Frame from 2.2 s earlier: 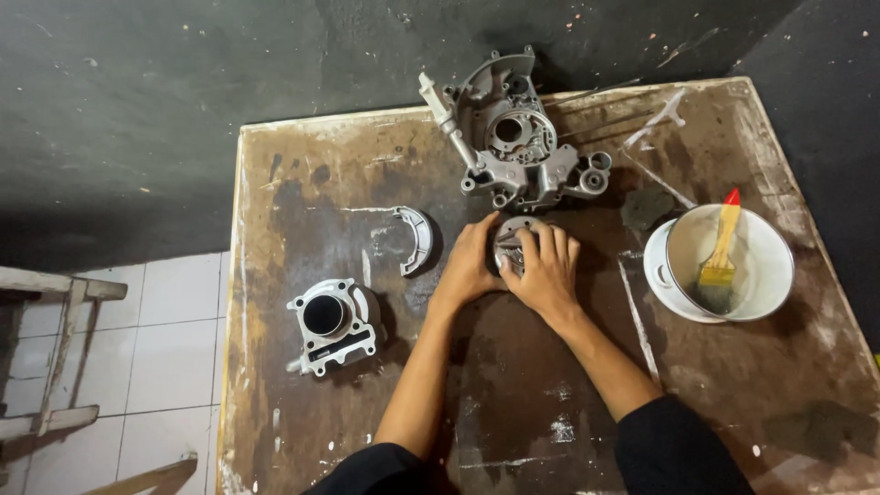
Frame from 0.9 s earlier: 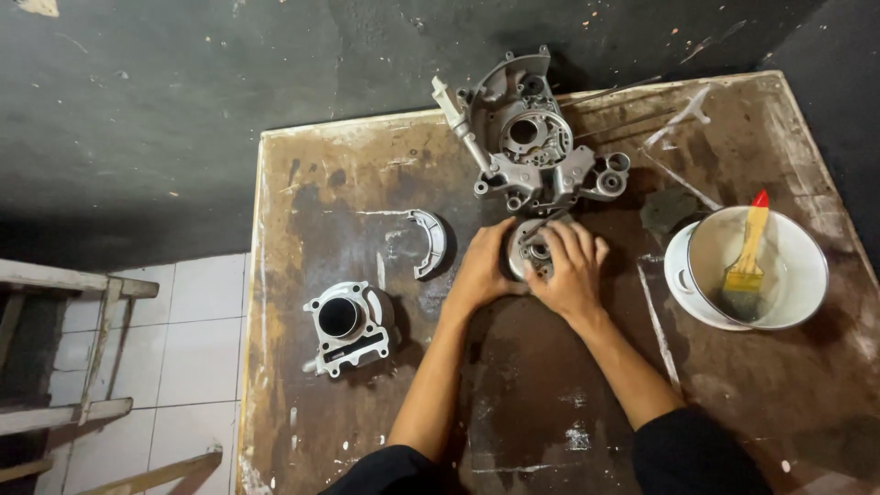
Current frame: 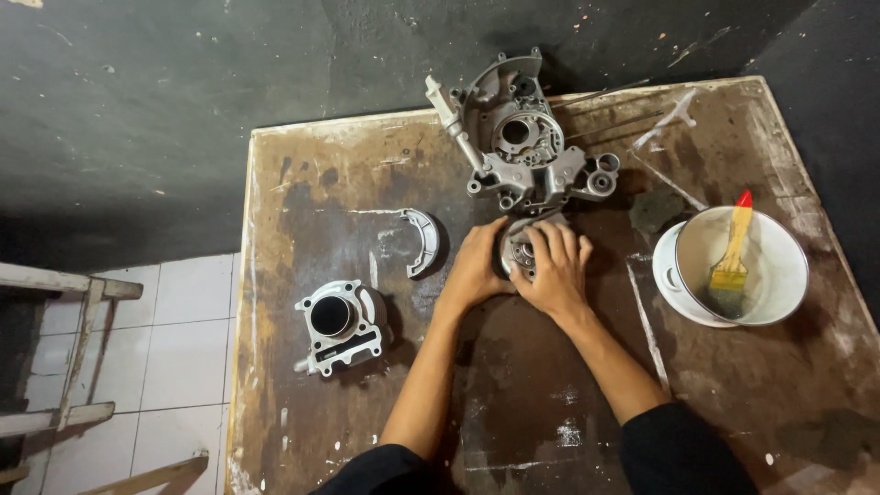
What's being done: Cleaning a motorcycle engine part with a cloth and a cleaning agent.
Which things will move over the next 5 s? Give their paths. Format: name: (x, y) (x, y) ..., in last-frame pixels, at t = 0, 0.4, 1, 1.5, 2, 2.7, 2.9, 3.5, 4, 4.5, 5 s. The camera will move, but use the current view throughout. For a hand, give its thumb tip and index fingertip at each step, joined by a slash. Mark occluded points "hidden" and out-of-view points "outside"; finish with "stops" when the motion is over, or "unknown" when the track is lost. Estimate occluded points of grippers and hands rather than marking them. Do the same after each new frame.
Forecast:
small grey abrasive cloth: (547, 224) (559, 230) (546, 230) (532, 232) (531, 231) (530, 229) (528, 228) (546, 233) (535, 249) (522, 238) (529, 240)
left hand: (518, 282)/(505, 217) (519, 282)/(505, 217) (519, 281)/(505, 217) (518, 285)/(506, 220) (517, 280)/(505, 218) (512, 278)/(504, 220) (518, 282)/(504, 220) (523, 289)/(485, 207) (519, 285)/(473, 202) (518, 284)/(480, 204) (518, 284)/(485, 203)
right hand: (514, 267)/(525, 234) (515, 265)/(539, 231) (512, 265)/(531, 237) (510, 272)/(519, 249) (508, 279)/(514, 257) (509, 264)/(522, 249) (505, 279)/(515, 251) (516, 274)/(528, 240) (514, 277)/(522, 249) (511, 263)/(522, 240) (513, 274)/(521, 250)

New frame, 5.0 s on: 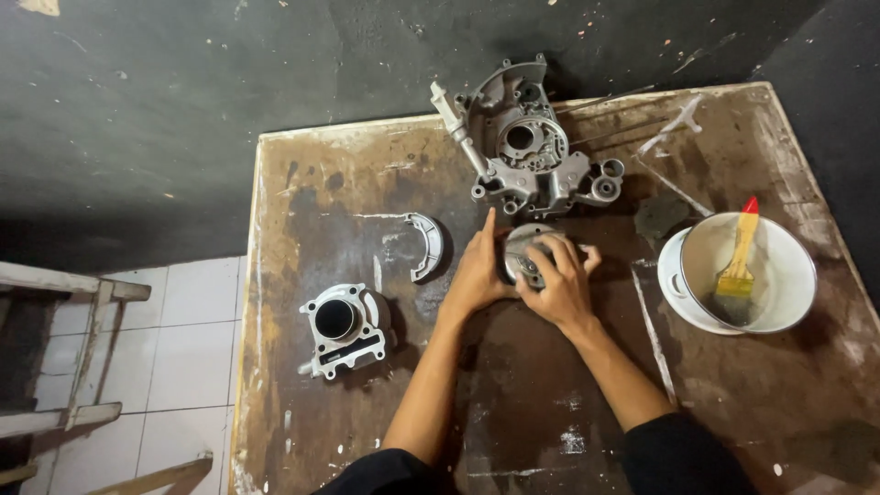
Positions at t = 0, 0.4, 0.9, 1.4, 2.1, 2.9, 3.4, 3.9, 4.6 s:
small grey abrasive cloth: (533, 243) (539, 233) (545, 236) (537, 244) (551, 230) (542, 236) (539, 239) (550, 241) (540, 233)
right hand: (518, 277)/(526, 253) (523, 262)/(541, 237) (515, 281)/(520, 253) (510, 282)/(519, 261) (522, 265)/(531, 245) (516, 270)/(525, 249) (513, 278)/(523, 256) (517, 268)/(530, 245) (517, 268)/(523, 247)

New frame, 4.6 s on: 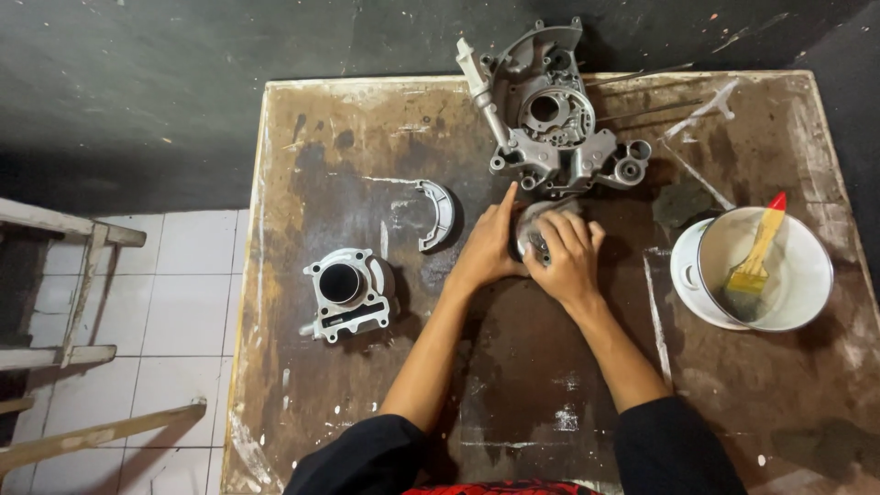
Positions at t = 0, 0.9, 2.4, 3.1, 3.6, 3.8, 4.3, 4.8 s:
right hand: (529, 246)/(538, 225) (531, 243)/(543, 221) (526, 247)/(537, 228) (526, 243)/(539, 226) (533, 237)/(552, 217) (522, 251)/(536, 231) (522, 264)/(530, 244) (521, 259)/(535, 230)

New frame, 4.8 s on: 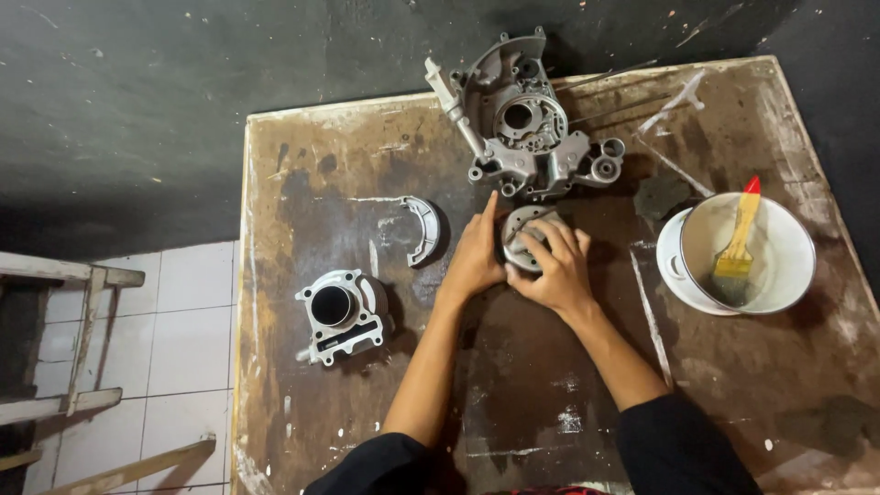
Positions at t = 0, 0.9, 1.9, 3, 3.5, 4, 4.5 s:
small grey abrasive cloth: (536, 230) (550, 233) (561, 256) (571, 246) (566, 240) (531, 228) (540, 230)
left hand: (516, 261)/(493, 188) (524, 274)/(497, 194) (526, 282)/(495, 197) (529, 286)/(486, 197) (523, 281)/(486, 196) (518, 270)/(487, 197) (523, 283)/(486, 197)
right hand: (508, 269)/(519, 239) (528, 253)/(547, 227) (510, 296)/(544, 256) (554, 258)/(557, 246) (536, 276)/(544, 254) (517, 258)/(524, 230) (523, 251)/(525, 236)

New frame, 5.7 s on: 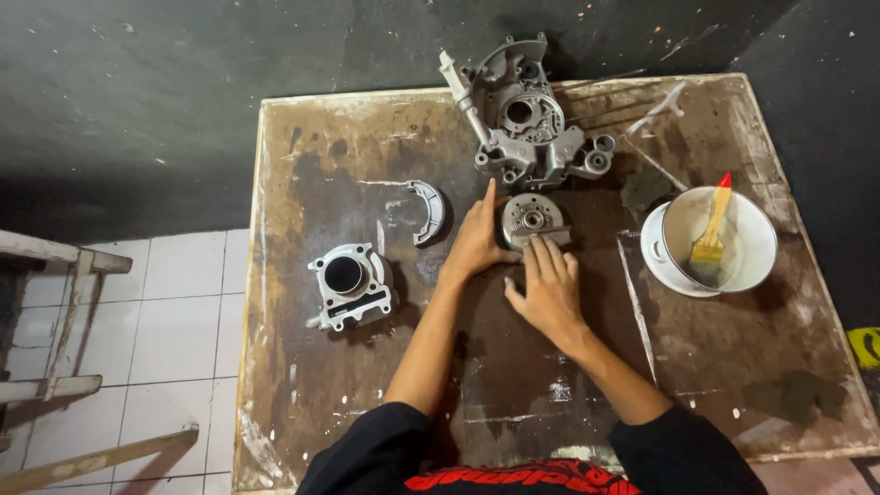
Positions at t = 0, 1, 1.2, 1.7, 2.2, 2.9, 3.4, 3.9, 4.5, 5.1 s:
small grey abrasive cloth: (547, 238) (544, 233) (538, 232) (548, 213) (535, 211) (533, 213) (534, 212) (530, 212) (544, 225) (555, 217)
right hand: (512, 278)/(532, 243) (517, 252)/(527, 237) (509, 249)/(522, 236) (519, 245)/(546, 210) (509, 246)/(517, 235) (521, 227)/(529, 208) (516, 235)/(516, 222) (515, 237)/(516, 215) (528, 262)/(544, 239) (507, 250)/(555, 217)

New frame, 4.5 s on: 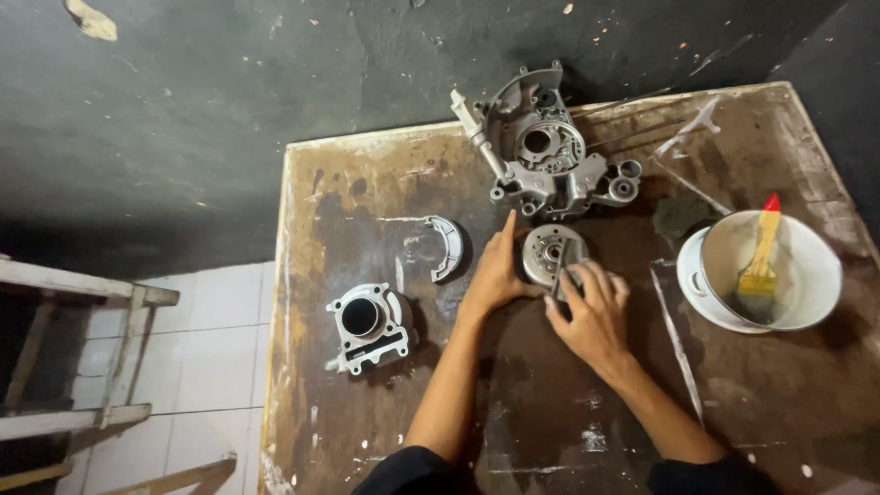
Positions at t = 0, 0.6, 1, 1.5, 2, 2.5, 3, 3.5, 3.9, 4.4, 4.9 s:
small grey abrasive cloth: (571, 258) (581, 251) (582, 244) (576, 252) (551, 234) (570, 235) (563, 234) (550, 253) (561, 240) (564, 231) (548, 251)
right hand: (554, 298)/(571, 273) (532, 286)/(582, 251) (530, 298)/(577, 250) (533, 294)/(566, 257) (532, 268)/(546, 243) (532, 270)/(547, 244) (538, 263)/(544, 244) (541, 276)/(542, 262) (547, 260)/(549, 256) (541, 258)/(550, 238) (526, 288)/(531, 261)

